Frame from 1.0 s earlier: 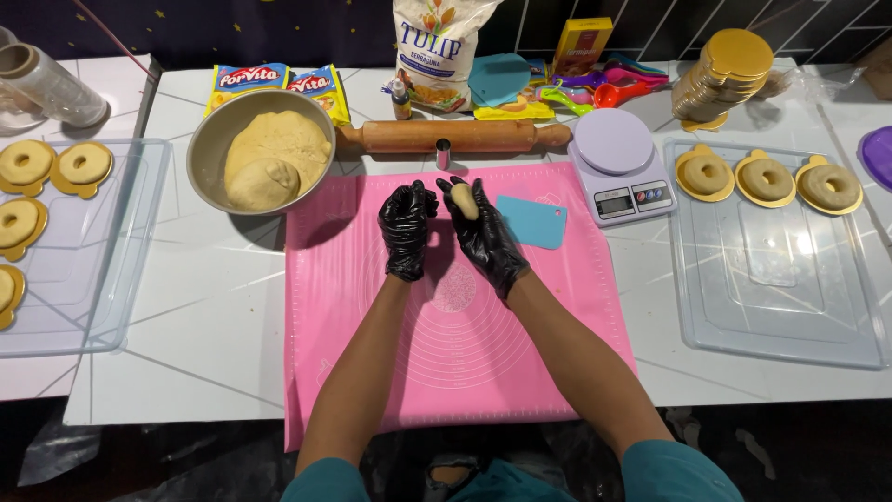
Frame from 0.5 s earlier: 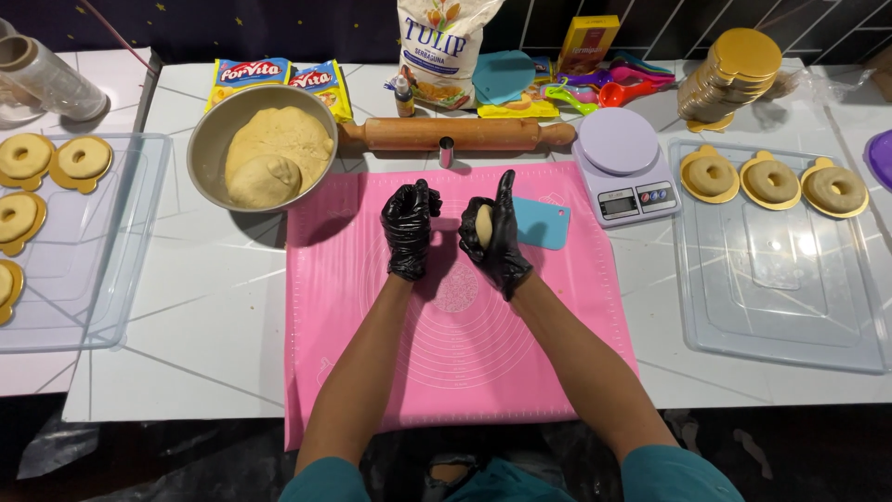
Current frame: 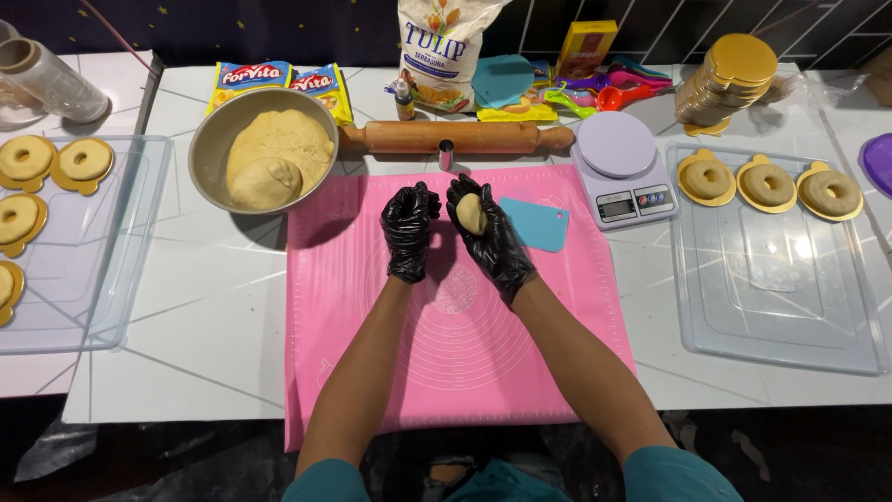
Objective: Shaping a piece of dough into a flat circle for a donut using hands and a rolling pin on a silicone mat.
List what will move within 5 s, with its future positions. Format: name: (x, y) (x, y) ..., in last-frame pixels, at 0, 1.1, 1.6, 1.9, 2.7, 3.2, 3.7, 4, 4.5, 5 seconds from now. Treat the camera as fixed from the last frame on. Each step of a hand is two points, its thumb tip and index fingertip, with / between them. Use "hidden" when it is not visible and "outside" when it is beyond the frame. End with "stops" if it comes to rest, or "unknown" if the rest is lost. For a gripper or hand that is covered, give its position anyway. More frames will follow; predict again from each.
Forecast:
small dough ball: (471, 213) (488, 229) (470, 214) (487, 229) (490, 225) (465, 212) (452, 212) (458, 219) (456, 214) (481, 219)
right hand: (481, 178)/(463, 179) (505, 185)/(473, 213) (481, 177)/(462, 177) (494, 186)/(477, 199) (508, 179)/(472, 213) (470, 173)/(456, 175) (436, 213)/(442, 181) (460, 182)/(449, 179) (476, 185)/(450, 183) (488, 183)/(473, 201)

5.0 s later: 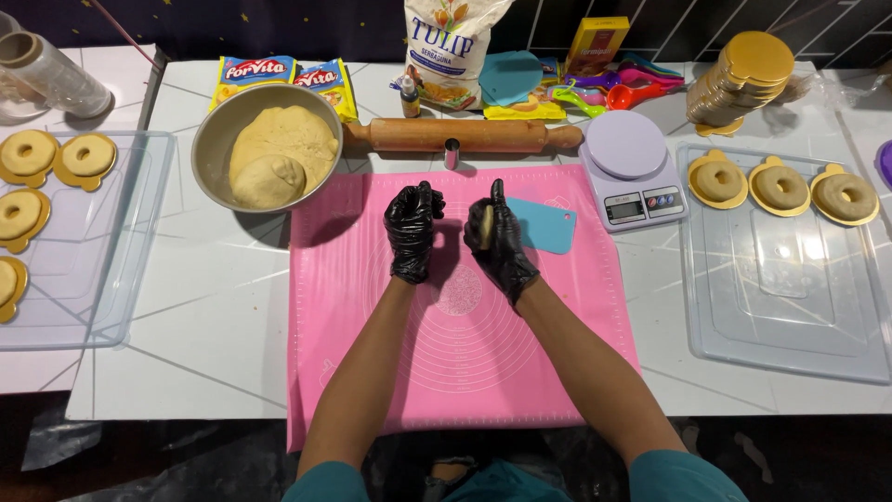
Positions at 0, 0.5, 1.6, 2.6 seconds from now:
small dough ball: (486, 223) (477, 212) (484, 223) (471, 212)
right hand: (494, 187)/(478, 205) (485, 181)/(460, 182) (496, 199)/(488, 207) (491, 185)/(461, 186)

